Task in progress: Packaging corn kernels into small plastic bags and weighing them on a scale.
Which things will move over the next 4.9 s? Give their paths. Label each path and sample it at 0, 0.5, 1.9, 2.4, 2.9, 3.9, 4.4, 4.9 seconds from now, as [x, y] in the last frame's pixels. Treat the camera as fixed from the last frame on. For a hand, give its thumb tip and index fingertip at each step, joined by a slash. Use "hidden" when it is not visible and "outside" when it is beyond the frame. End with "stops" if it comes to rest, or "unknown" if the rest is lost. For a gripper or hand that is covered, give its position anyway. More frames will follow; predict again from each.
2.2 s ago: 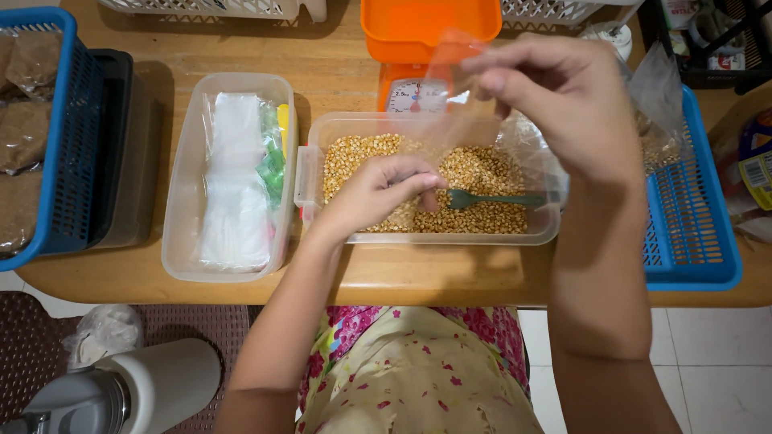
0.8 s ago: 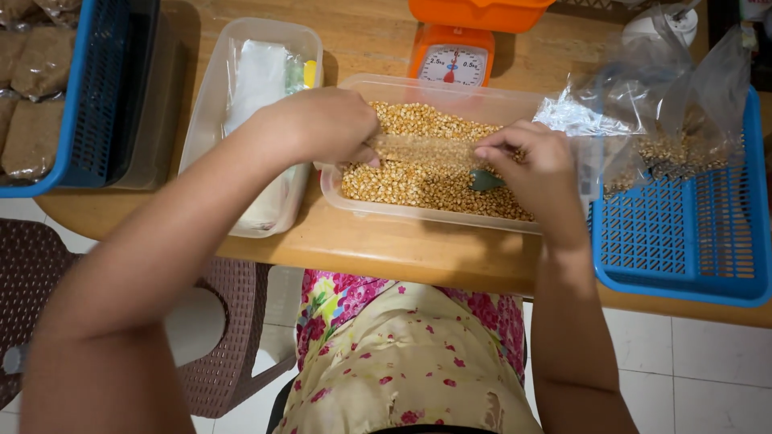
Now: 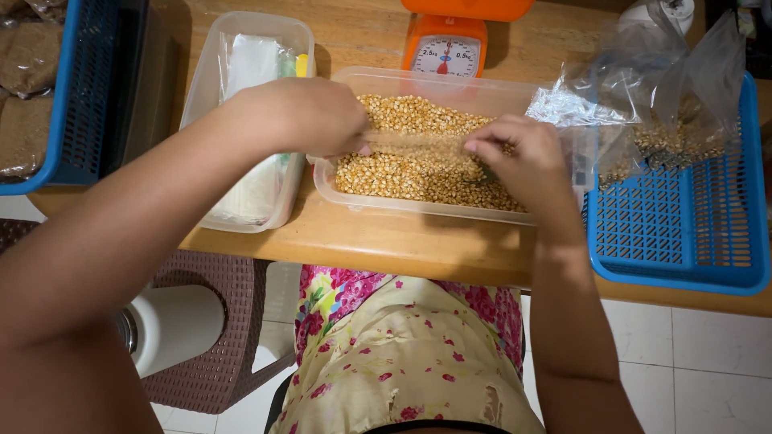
small clear plastic bag of corn kernels: [398, 145] [371, 104] [461, 129] [466, 136] [451, 137] [455, 131] [451, 130] [448, 131]
left hand: [370, 150]/[330, 149] [388, 111]/[404, 131] [503, 76]/[536, 88] [511, 79]/[549, 74] [464, 54]/[505, 50] [468, 74]/[498, 60] [463, 82]/[502, 82] [460, 79]/[496, 59]
right hand: [467, 144]/[463, 143] [474, 110]/[486, 55] [429, 173]/[421, 161] [432, 185]/[430, 164] [428, 188]/[416, 170] [431, 183]/[413, 163] [431, 174]/[413, 169] [428, 189]/[421, 171]

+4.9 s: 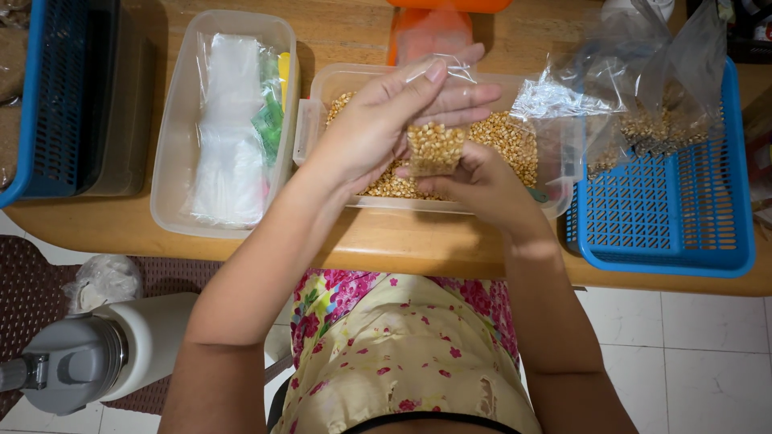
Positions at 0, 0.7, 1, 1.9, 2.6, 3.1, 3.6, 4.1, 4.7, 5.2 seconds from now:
small clear plastic bag of corn kernels: [435, 125] [444, 135] [440, 129] [437, 128] [439, 138] [433, 145] [449, 146] [473, 143] [494, 155] [504, 154]
left hand: [444, 72]/[480, 51] [445, 60]/[493, 44] [431, 47]/[485, 47] [437, 55]/[487, 59] [454, 79]/[492, 67] [433, 96]/[456, 59] [450, 200]/[407, 198] [467, 197]/[479, 182] [479, 221]/[483, 211] [492, 201]/[500, 201]
right hand: [417, 185]/[410, 167] [420, 185]/[411, 185] [421, 168]/[414, 188] [415, 175]/[407, 169] [415, 171]/[403, 157] [438, 131]/[412, 126] [472, 111]/[444, 108] [512, 100]/[477, 80] [553, 84]/[519, 72] [570, 95]/[533, 95]

